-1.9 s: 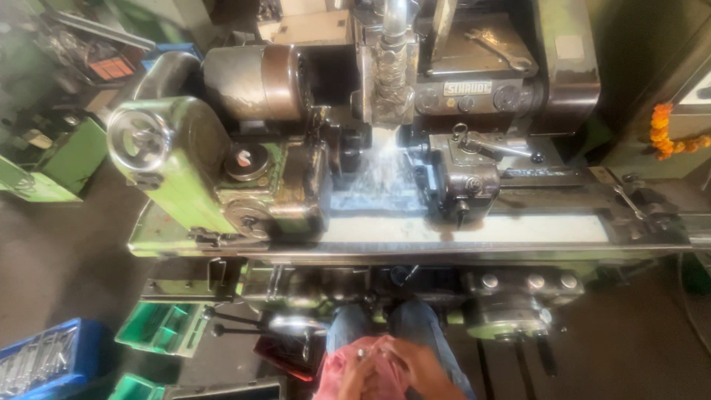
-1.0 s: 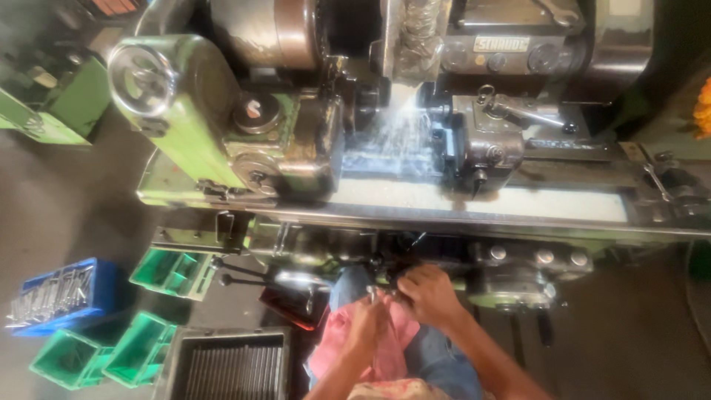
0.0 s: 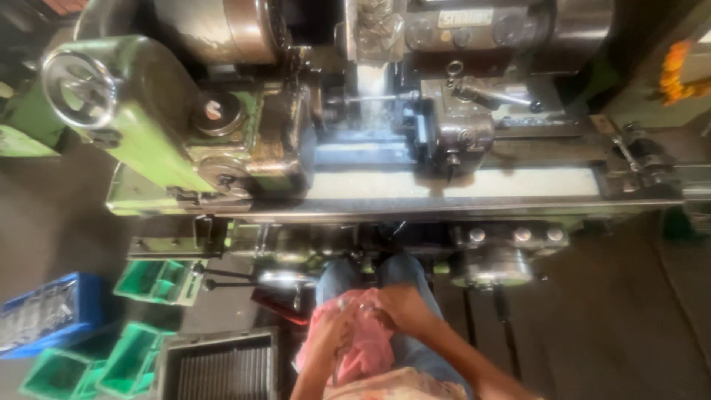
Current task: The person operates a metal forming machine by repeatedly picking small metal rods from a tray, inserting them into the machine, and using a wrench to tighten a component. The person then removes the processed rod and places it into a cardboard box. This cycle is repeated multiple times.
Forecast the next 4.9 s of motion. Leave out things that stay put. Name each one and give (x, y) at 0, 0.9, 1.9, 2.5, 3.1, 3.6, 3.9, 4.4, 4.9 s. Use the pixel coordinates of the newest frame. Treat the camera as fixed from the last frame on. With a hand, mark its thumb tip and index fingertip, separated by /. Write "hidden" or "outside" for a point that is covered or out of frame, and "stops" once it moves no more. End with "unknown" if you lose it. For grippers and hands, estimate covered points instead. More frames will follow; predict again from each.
small steel wrench: (367, 307) (399, 279) hidden hidden hidden hidden hidden hidden hidden
thin steel rod: (374, 99) (374, 99) (374, 100) (377, 118) (378, 113) (369, 114) (370, 113) (353, 188) (331, 282)
thin steel rod: (342, 311) (366, 311) (386, 116) (369, 113) (377, 110) hidden hidden hidden hidden
left hand: (346, 308)/(358, 307) (377, 269)/(377, 285) (367, 83)/(371, 91) (377, 115)/(365, 101) (379, 106)/(361, 96) (380, 104)/(367, 100) (379, 105)/(369, 106) (373, 99)/(367, 108) (348, 272)/(346, 275)
right hand: (370, 315)/(373, 301) (404, 279)/(412, 277) (532, 116)/(544, 117) (546, 132)/(555, 128) (546, 123)/(553, 118) (541, 132)/(549, 128) (542, 120)/(547, 113) (444, 277)/(436, 270) (427, 260)/(429, 261)

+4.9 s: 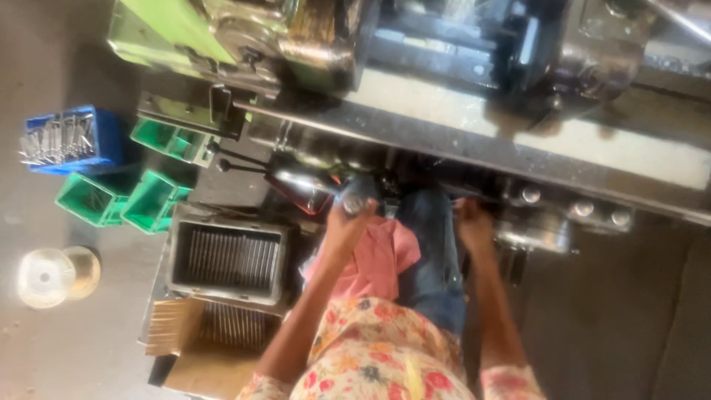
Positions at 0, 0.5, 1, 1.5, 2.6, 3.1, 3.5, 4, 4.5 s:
small steel wrench: hidden (409, 257) (393, 253) (380, 246) (463, 261) (473, 267) (475, 276) (466, 277) (444, 264)
thin steel rod: (352, 207) (372, 241) (354, 262) (370, 274) (272, 267) hidden hidden hidden hidden
left hand: (373, 199)/(369, 200) (395, 237)/(388, 232) (374, 246)/(364, 248) (364, 231)/(377, 237) (282, 272)/(282, 266) (269, 324)/(260, 317) (290, 319)/(275, 314) (298, 309)/(266, 309) (254, 313)/(253, 312)
right hand: (457, 199)/(458, 200) (416, 237)/(404, 243) (383, 243)/(382, 252) (372, 247)/(375, 239) (466, 263)/(472, 261) (479, 265)/(485, 266) (479, 275)/(484, 275) (471, 276)/(476, 275) (445, 265)/(454, 264)

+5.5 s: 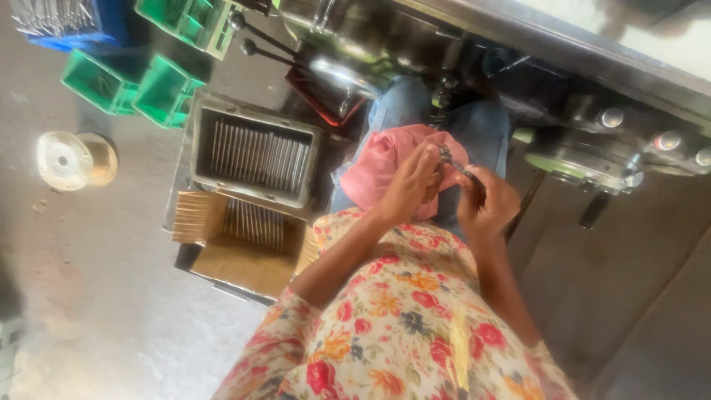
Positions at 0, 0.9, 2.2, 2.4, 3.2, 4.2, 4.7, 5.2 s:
small steel wrench: (461, 169) (518, 165) (483, 150) (497, 139) (507, 138) hidden hidden hidden
thin steel rod: (437, 161) (426, 138) (434, 139) (447, 137) (466, 127) outside outside outside
left hand: (430, 150)/(447, 142) (429, 144)/(432, 125) (455, 136)/(453, 136) (470, 128)/(467, 129) (479, 113)/(467, 136) outside outside outside
right hand: (462, 172)/(473, 169) (504, 155)/(495, 158) (477, 150)/(492, 154) (493, 134)/(507, 149) (505, 143)/(516, 132) outside outside outside

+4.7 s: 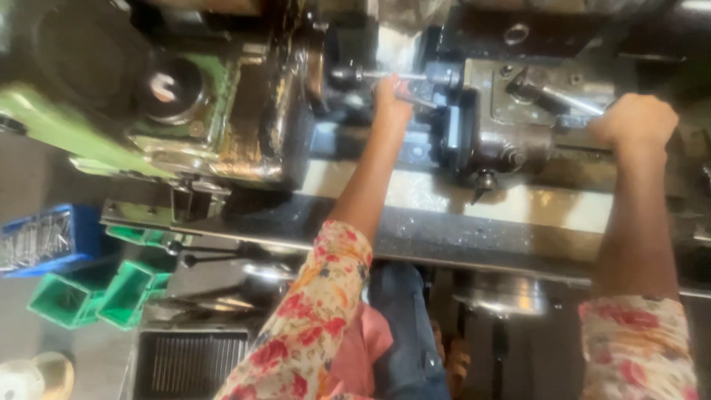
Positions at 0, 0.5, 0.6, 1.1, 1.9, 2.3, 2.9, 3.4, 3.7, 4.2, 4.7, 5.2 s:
chrome tailstock lever with black knob: (578, 103) (557, 119) (560, 120) (570, 106) (568, 105) (568, 105) (555, 120) (559, 120) (556, 123) (561, 117) (561, 129) (561, 144)
thin steel rod: (391, 76) (401, 112) (401, 115) (394, 106) (392, 103) (388, 92) (388, 88) (388, 89) (387, 90) (388, 96) (342, 215) (290, 352)
thin steel rod: (414, 100) (404, 131) (408, 123) (390, 95) (391, 93) (388, 83) (389, 80) (391, 81) (391, 82) (391, 81) hidden hidden
left hand: (401, 75)/(398, 60) (395, 81)/(386, 61) (395, 82)/(386, 67) (372, 82)/(377, 77) (371, 78)/(376, 76) (390, 84)/(374, 69) (391, 76)/(375, 68) (391, 79)/(369, 74) (392, 78)/(373, 68) (389, 77)/(377, 72) unknown
right hand: (595, 125)/(618, 125) (577, 145)/(602, 148) (585, 145)/(605, 146) (590, 128)/(615, 122) (595, 129)/(614, 121) (600, 126)/(618, 116) (595, 155)/(603, 154) (597, 148)/(607, 143) (594, 150)/(604, 150) (594, 136)/(627, 128) (472, 258)/(473, 247) (374, 325)/(371, 319)

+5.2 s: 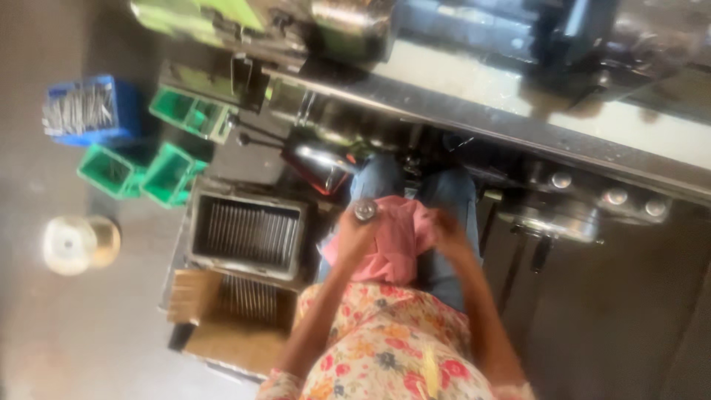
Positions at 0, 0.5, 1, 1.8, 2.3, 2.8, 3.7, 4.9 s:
small steel wrench: hidden (426, 247) (419, 247) (407, 224) (394, 230) (435, 224) (447, 241) (439, 250)
thin steel rod: (364, 211) (388, 227) (386, 229) (373, 221) (379, 226) (383, 235) (276, 243) hidden
left hand: (384, 213)/(381, 209) (415, 223)/(405, 222) (410, 223)/(397, 228) (399, 216)/(392, 224) (385, 205)/(386, 218) (381, 231)/(382, 233) (278, 255)/(277, 236) (294, 289)/(283, 288)
right hand: (431, 214)/(428, 209) (438, 227)/(423, 241) (427, 222)/(417, 235) (415, 218)/(406, 219) (381, 219)/(393, 219) (431, 224)/(433, 220) (448, 242)/(456, 240) (438, 251)/(445, 251)

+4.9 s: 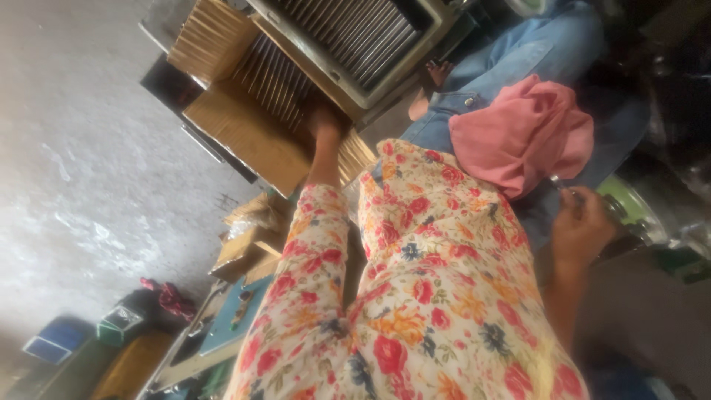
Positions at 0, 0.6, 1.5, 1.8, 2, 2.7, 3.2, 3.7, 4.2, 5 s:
small steel wrench: (564, 190) (555, 175) (598, 159) (616, 164) (605, 165) (573, 124) (592, 162) (593, 173) (699, 229) outside
thin steel rod: hidden (279, 92) (556, 122) (559, 137) (555, 136) (590, 107) (528, 122) (541, 161) (592, 149) (699, 164)
left hand: (338, 108)/(323, 98) (285, 82)/(283, 79) (562, 122)/(569, 125) (586, 114)/(580, 132) (580, 117)/(572, 129) (612, 124)/(617, 92) (563, 123)/(550, 120) (593, 162)/(591, 153) (611, 155)/(609, 159) outside
right hand: (565, 191)/(570, 195) (557, 178)/(564, 178) (595, 158)/(610, 148) (608, 163)/(623, 150) (600, 167)/(617, 153) (581, 134)/(572, 125) (587, 169)/(596, 152) (593, 191)/(595, 179) (690, 219)/outside outside

